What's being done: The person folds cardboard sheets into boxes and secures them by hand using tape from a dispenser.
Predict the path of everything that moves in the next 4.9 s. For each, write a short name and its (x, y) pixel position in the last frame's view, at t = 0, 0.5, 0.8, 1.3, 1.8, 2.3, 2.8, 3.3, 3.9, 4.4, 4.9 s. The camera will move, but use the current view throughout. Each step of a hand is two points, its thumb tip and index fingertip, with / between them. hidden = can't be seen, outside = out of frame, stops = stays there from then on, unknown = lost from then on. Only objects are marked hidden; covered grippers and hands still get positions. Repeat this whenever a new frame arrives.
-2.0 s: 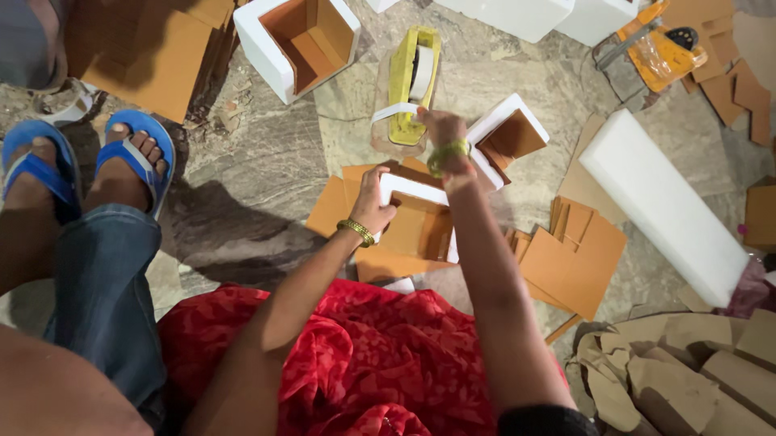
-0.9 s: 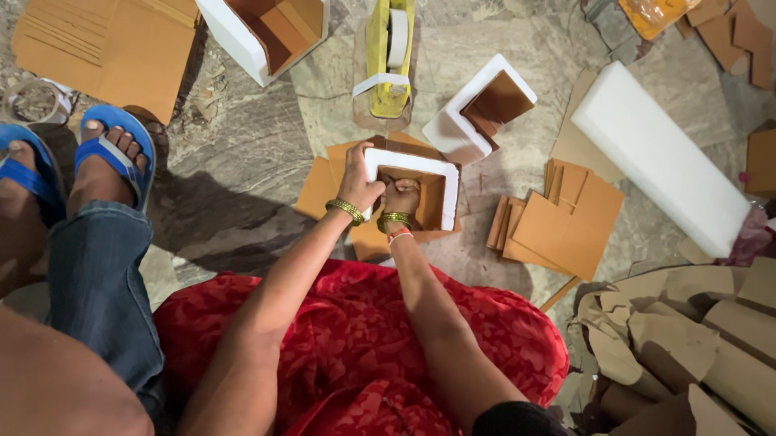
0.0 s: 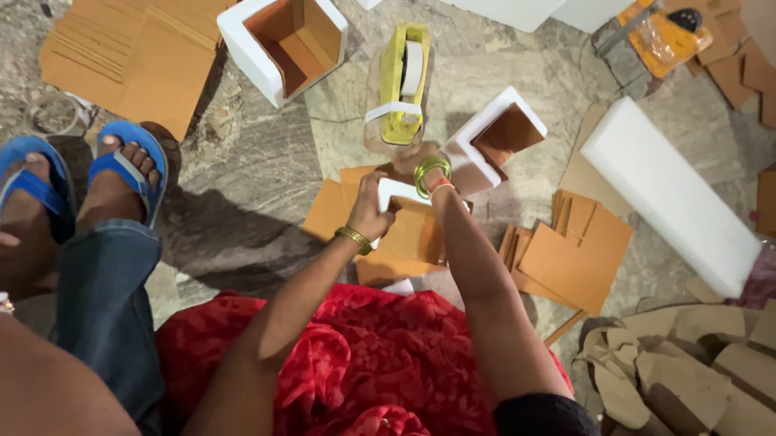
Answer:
left hand: (388, 206)/(384, 168) (389, 207)/(388, 169) (396, 204)/(394, 170) (377, 196)/(382, 171) (388, 198)/(397, 174) (389, 195)/(400, 173) (396, 200)/(399, 177) (396, 198)/(392, 173) (395, 197)/(383, 173) (394, 204)/(388, 179) (387, 210)/(373, 177)
right hand: (406, 153)/(413, 153) (413, 167)/(421, 162) (405, 199)/(415, 182) (409, 176)/(427, 162) (412, 101)/(415, 109) (414, 205)/(401, 210) (393, 204)/(392, 207) (416, 139)/(413, 138) (394, 164)/(404, 160) (395, 163)/(400, 158) (399, 202)/(396, 175)

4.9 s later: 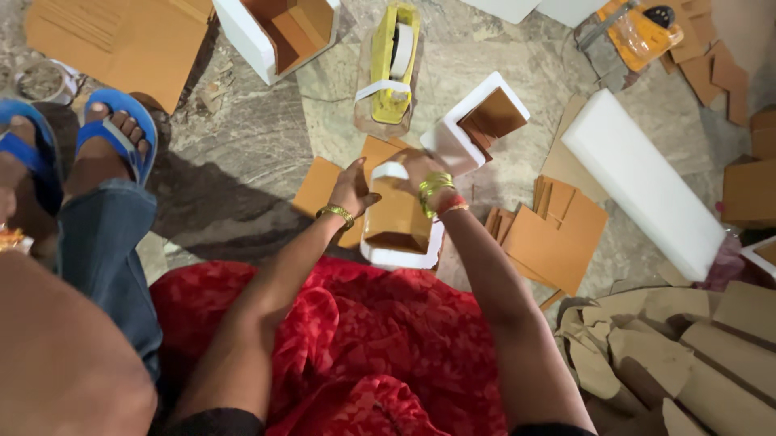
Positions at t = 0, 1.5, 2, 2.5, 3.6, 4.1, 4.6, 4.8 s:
cardboard-covered foam box: (401, 218) (375, 186) (372, 194) (377, 194) (382, 189) (373, 199) (373, 198) (374, 211)
left hand: (378, 198)/(365, 164) (376, 167)/(385, 151) (374, 173)/(385, 155) (383, 177)/(388, 158) (387, 176)/(388, 155) (378, 170)/(387, 164) (374, 183)/(389, 156) (370, 185)/(379, 144)
right hand: (391, 189)/(389, 162) (414, 131)/(411, 133) (387, 200)/(384, 195) (379, 191)/(380, 191) (399, 159)/(409, 157) (400, 166)/(407, 162) (392, 179)/(404, 159) (385, 190)/(392, 173)

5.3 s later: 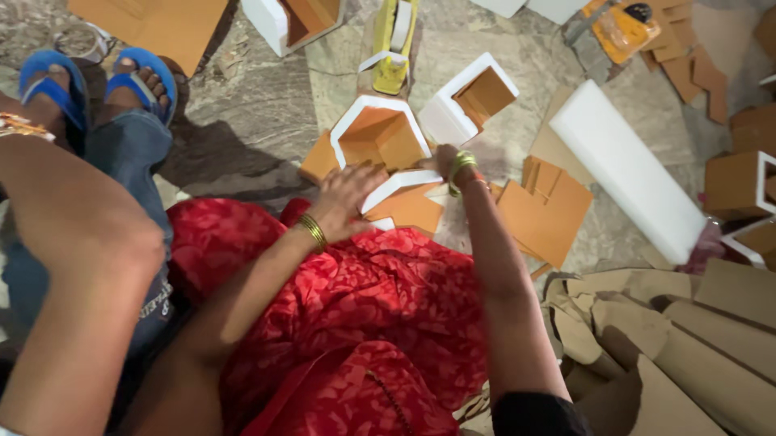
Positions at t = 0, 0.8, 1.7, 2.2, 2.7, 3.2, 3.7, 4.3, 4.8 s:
cardboard-covered foam box: (386, 155) (392, 174) (396, 181) (394, 177) (393, 169) (395, 181) (421, 213) (419, 272) (388, 261)
left hand: (367, 224)/(382, 181) (384, 138)/(381, 124) (386, 138)/(382, 126) (401, 146)/(381, 126) (403, 146)/(381, 120) (409, 166)/(391, 131) (411, 245)/(403, 210) (421, 276)/(419, 237) (373, 218)/(368, 197)
right hand: (431, 173)/(424, 162) (429, 91)/(422, 72) (410, 159)/(414, 152) (423, 129)/(426, 131) (421, 85)/(402, 89) (399, 129)/(401, 124) (456, 163)/(473, 146) (478, 181)/(510, 143) (405, 276)/(437, 219)

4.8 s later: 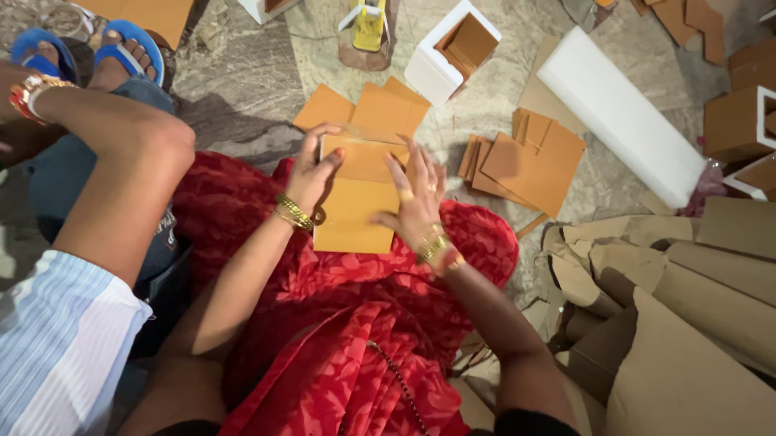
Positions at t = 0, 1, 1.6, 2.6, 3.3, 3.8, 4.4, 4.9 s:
cardboard-covered foam box: (359, 194) (410, 138) (386, 105) (375, 104) (373, 99) (378, 100) (359, 101) (356, 86)
left hand: (342, 150)/(335, 131) (350, 144)/(343, 131) (375, 87)/(365, 63) (368, 64)/(358, 49) (378, 71)/(353, 46) (381, 74)/(355, 46) (375, 113)/(376, 69) (366, 115)/(370, 73)
right hand: (378, 210)/(403, 148) (437, 140)/(458, 120) (401, 111)/(410, 92) (397, 59)/(392, 59) (401, 26)/(399, 29) (382, 35)/(381, 30) (389, 56)/(382, 37) (370, 43)/(369, 21)

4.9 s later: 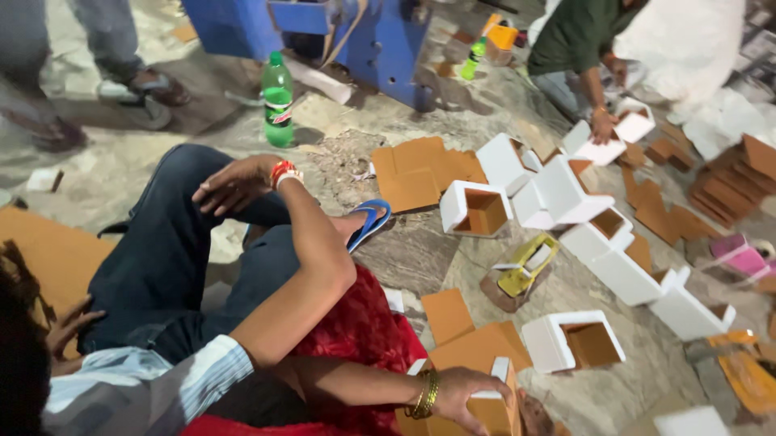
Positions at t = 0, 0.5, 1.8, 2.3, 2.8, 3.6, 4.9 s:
cardboard-covered foam box: (479, 397) (475, 410) outside outside hidden hidden hidden
white foam box with cardboard lining: (572, 342) (572, 342) (572, 342) (572, 342) (572, 342) (629, 389) outside
brown cardboard sheet: hidden hidden hidden (469, 435) (469, 435) (469, 435) (460, 412)
left hand: (480, 434)/(502, 404) outside/(478, 422) (446, 378)/(456, 379) (421, 389)/(422, 388) (432, 400)/(435, 387) (479, 398)/(494, 379) (482, 405)/(497, 393)
right hand: (507, 372)/(515, 356) (505, 324)/(518, 311) outside outside outside outside outside

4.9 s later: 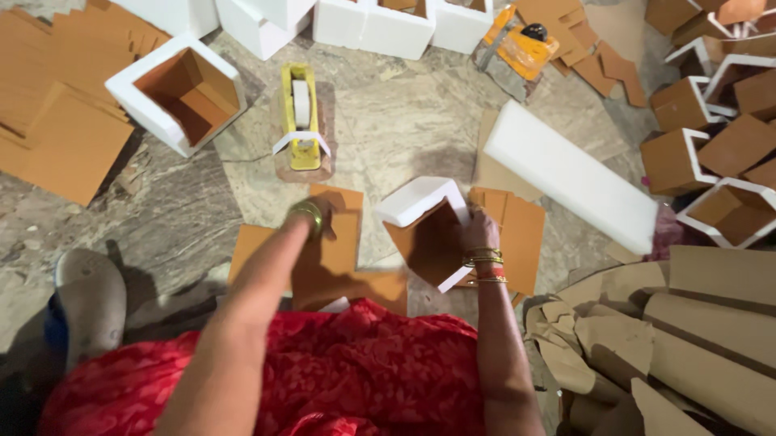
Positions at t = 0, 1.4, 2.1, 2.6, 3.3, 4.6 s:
white foam box with cardboard lining: (427, 230) (346, 270) (347, 268) (349, 268) (345, 268) (344, 243)
small brown cardboard sheet: (337, 197) (337, 197) (337, 197) (337, 197) (329, 211) (341, 203)
brown cardboard sheet: (327, 242) (298, 262) (307, 267) hidden hidden hidden
left hand: (330, 239)/(335, 213) (271, 263)/(265, 258) (290, 266)/(285, 256) (318, 273)/(296, 238) (311, 274)/(291, 238) (313, 246)/(290, 206)
right hand: (456, 225)/(468, 209) (365, 253)/(358, 234) (351, 256)/(346, 237) (339, 255)/(334, 236) (329, 203)/(339, 189) (339, 161)/(346, 158)

